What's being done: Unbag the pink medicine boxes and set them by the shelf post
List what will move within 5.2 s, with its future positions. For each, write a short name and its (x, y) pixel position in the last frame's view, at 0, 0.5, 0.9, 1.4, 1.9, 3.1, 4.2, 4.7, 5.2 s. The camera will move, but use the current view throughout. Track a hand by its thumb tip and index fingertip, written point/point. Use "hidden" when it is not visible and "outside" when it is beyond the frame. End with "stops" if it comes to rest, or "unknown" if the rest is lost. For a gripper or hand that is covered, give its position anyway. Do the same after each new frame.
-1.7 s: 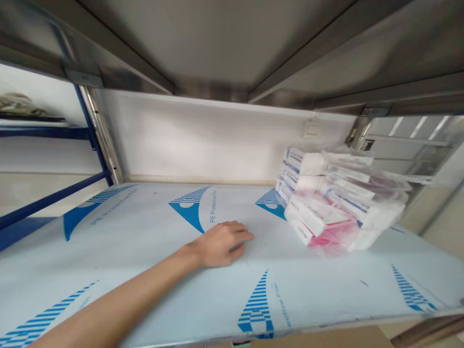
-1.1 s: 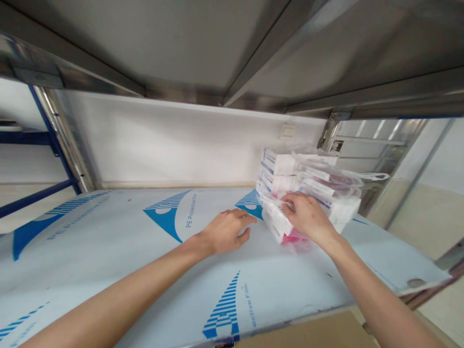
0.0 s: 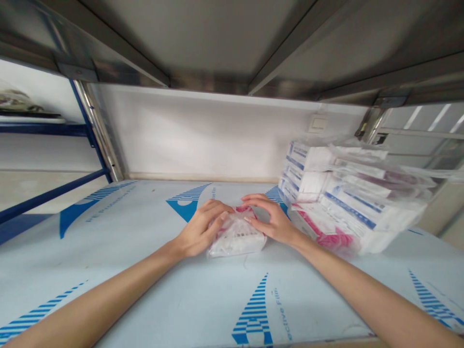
pink and white medicine box: (238, 234) (237, 239) (236, 237) (237, 236) (237, 236) (237, 236) (236, 233) (245, 229) (247, 213)
clear plastic bag: (236, 233) (236, 239) (234, 228) (232, 221) (236, 229) (227, 227) (236, 244) (249, 247) (246, 235)
left hand: (227, 214)/(236, 215) (236, 239)/(241, 222) (225, 213)/(216, 211) (210, 191)/(210, 207) (226, 218)/(224, 218) (227, 181)/(230, 213) (227, 253)/(241, 214) (231, 250)/(244, 206) (238, 230)/(233, 192)
right hand: (247, 219)/(241, 209) (248, 225)/(252, 224) (253, 216)/(250, 210) (247, 212)/(248, 212) (267, 208)/(254, 197) (251, 246)/(256, 247) (244, 214)/(245, 216) (253, 214)/(249, 209) (263, 210)/(257, 192)

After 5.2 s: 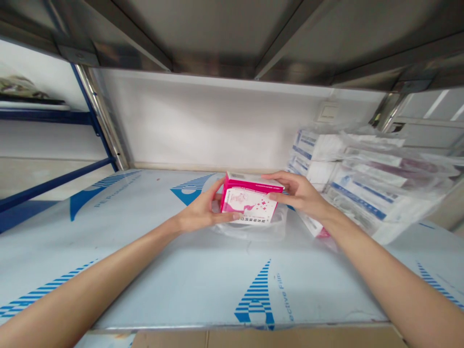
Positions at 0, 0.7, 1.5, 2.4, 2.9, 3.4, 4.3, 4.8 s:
pink and white medicine box: (251, 199) (250, 183) (130, 193) (114, 186) stops
clear plastic bag: (252, 227) (252, 227) (252, 227) (252, 227) (252, 227) (252, 227) (239, 259) (244, 245)
left hand: (242, 216)/(237, 179) (231, 198)/(230, 172) (128, 168)/(136, 183) (98, 180)/(111, 180) (99, 179)/(112, 171) (210, 223)/(216, 216) (223, 203)/(224, 219) (210, 200)/(210, 203)
right hand: (268, 197)/(262, 179) (268, 191)/(269, 169) (132, 214)/(132, 182) (103, 200)/(116, 180) (122, 187)/(119, 178) (244, 204)/(231, 184) (243, 214)/(232, 189) (260, 187)/(262, 179)

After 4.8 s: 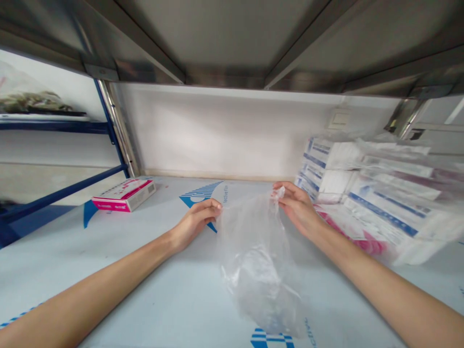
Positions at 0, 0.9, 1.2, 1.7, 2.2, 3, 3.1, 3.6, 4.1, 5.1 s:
clear plastic bag: (257, 259) (253, 231) (235, 219) (234, 212) (239, 208) (243, 209) (243, 208) (243, 207) (245, 201) (243, 239)
left hand: (222, 210)/(222, 212) (218, 208)/(212, 207) (209, 196)/(200, 187) (218, 203)/(203, 183) (226, 222)/(230, 208) (218, 212)/(215, 203) (217, 212)/(215, 202) (222, 213)/(218, 196) (210, 201)/(206, 198) (213, 206)/(205, 200)
right hand: (273, 196)/(274, 188) (294, 182)/(296, 181) (280, 189)/(284, 194) (260, 225)/(248, 221) (253, 216)/(264, 215) (261, 214)/(275, 212) (262, 212)/(275, 211) (261, 214)/(277, 212) (280, 198)/(291, 196) (262, 199)/(257, 191)

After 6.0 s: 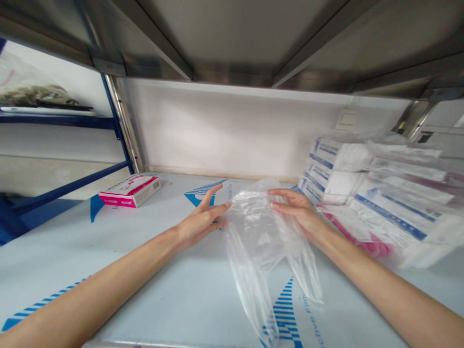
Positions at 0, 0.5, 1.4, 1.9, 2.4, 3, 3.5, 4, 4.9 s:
clear plastic bag: (262, 237) (247, 211) (224, 204) (223, 201) (225, 203) (232, 205) (224, 201) (222, 198) (219, 194)
left hand: (232, 202)/(222, 185) (223, 199)/(210, 175) (213, 201)/(214, 187) (220, 204)/(218, 196) (225, 192)/(221, 184) unknown
right hand: (271, 207)/(269, 193) (270, 204)/(268, 181) (229, 197)/(232, 181) (222, 197)/(227, 191) (223, 191)/(227, 183) (247, 177)/(240, 176) (238, 193)/(234, 188) (245, 200)/(235, 194) (246, 199)/(239, 197)

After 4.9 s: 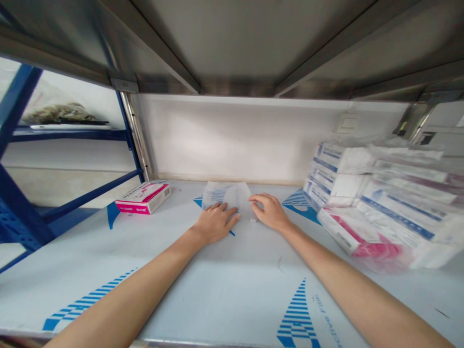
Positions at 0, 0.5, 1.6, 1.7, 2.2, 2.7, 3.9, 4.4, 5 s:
pink and white medicine box: (355, 233) (355, 233) (355, 233) (355, 233) (355, 232) hidden (284, 224) (285, 231) (288, 230)
clear plastic bag: (362, 238) (362, 238) (362, 238) (362, 238) (357, 234) hidden (285, 222) (284, 230) (283, 229)
left hand: (240, 216)/(238, 210) (241, 213)/(239, 207) (263, 220)/(262, 216) (276, 225)/(276, 221) (304, 234)/(308, 221) (276, 231)/(285, 215) (247, 206)/(240, 200) (280, 229)/(286, 212) (275, 233)/(267, 231)
right hand: (254, 204)/(247, 202) (250, 204)/(247, 208) (283, 203)/(277, 203) (308, 206)/(303, 203) (320, 238)/(323, 214) unknown

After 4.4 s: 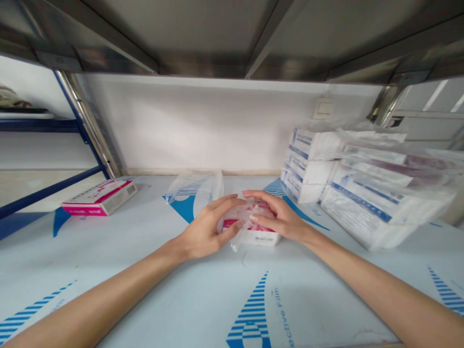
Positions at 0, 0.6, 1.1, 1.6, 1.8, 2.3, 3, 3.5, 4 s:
pink and white medicine box: (251, 224) (253, 225) (242, 221) (250, 221) (254, 220) (251, 216) (252, 217) (257, 218) (254, 187)
clear plastic bag: (249, 224) (246, 223) (242, 222) (255, 226) (257, 229) (256, 226) (257, 228) (257, 238) (255, 223)
left hand: (241, 224)/(250, 206) (233, 230)/(222, 229) (219, 232)/(223, 223) (244, 240)/(245, 206) (247, 240)/(247, 204) (246, 236)/(236, 201) (246, 237)/(243, 195) (245, 245)/(240, 185) (235, 199)/(233, 172)
right hand: (252, 217)/(243, 197) (269, 213)/(249, 212) (260, 234)/(258, 237) (269, 221)/(288, 241) (280, 230)/(274, 221) (257, 200)/(252, 195) (263, 197)/(260, 194) (269, 210)/(258, 194) (270, 188)/(268, 165)

